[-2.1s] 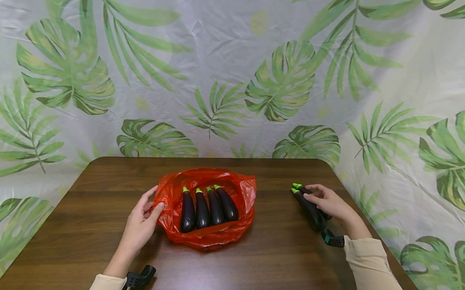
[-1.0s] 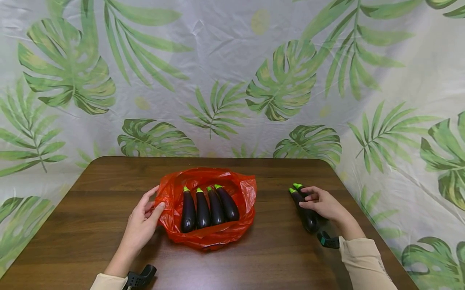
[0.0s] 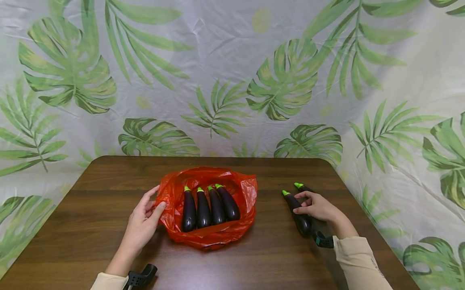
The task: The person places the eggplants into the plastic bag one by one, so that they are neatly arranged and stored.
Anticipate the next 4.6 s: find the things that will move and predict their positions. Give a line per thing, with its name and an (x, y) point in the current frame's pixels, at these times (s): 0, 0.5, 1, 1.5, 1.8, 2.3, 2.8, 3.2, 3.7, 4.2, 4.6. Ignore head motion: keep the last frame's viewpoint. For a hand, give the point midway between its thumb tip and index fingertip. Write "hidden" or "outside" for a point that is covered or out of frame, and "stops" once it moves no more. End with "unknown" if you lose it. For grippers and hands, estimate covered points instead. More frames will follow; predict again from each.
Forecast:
dark purple eggplant: (297, 213) (296, 214) (296, 213) (297, 203) (292, 193) (268, 180) (242, 181) (228, 183) (215, 188) (205, 199) (202, 204)
right hand: (297, 204) (295, 204) (296, 203) (296, 193) (291, 182) (269, 169) (244, 170) (230, 172) (217, 178) (207, 189) (204, 194)

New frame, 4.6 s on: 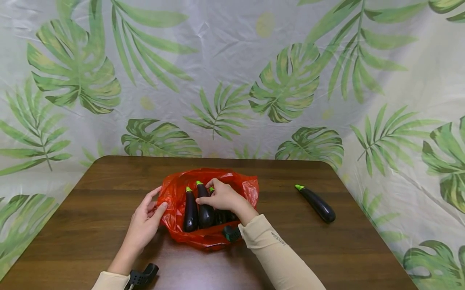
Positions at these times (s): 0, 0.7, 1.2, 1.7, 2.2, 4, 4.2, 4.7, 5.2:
right hand: (206, 195) (202, 195) (201, 195) (201, 194) (204, 193) (246, 175) (254, 174) (277, 175) (293, 179)

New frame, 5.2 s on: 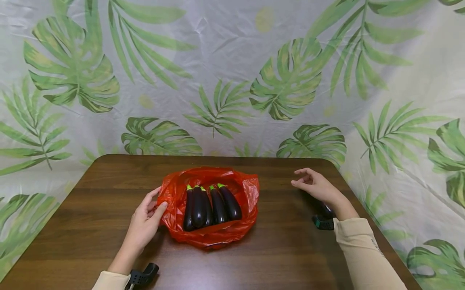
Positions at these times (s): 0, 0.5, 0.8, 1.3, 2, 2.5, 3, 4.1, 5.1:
dark purple eggplant: (319, 203) (319, 203) (319, 203) (319, 203) (320, 203) (320, 203) (317, 202) (302, 178) (282, 165)
right hand: (295, 177) (308, 182) (314, 186) (318, 192) (319, 197) (318, 197) (317, 195) (301, 171) (283, 157)

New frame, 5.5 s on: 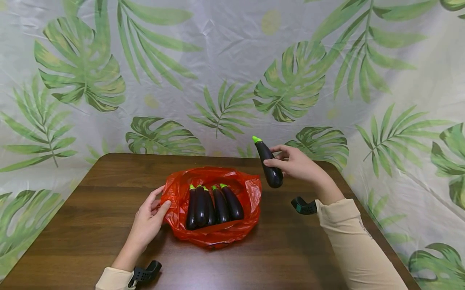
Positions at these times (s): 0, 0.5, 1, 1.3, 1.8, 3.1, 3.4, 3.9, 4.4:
dark purple eggplant: (269, 164) (247, 166) (231, 176) (225, 180) (216, 186) (226, 199) stops
right hand: (269, 156) (247, 160) (232, 170) (225, 173) (218, 179) (227, 192) stops

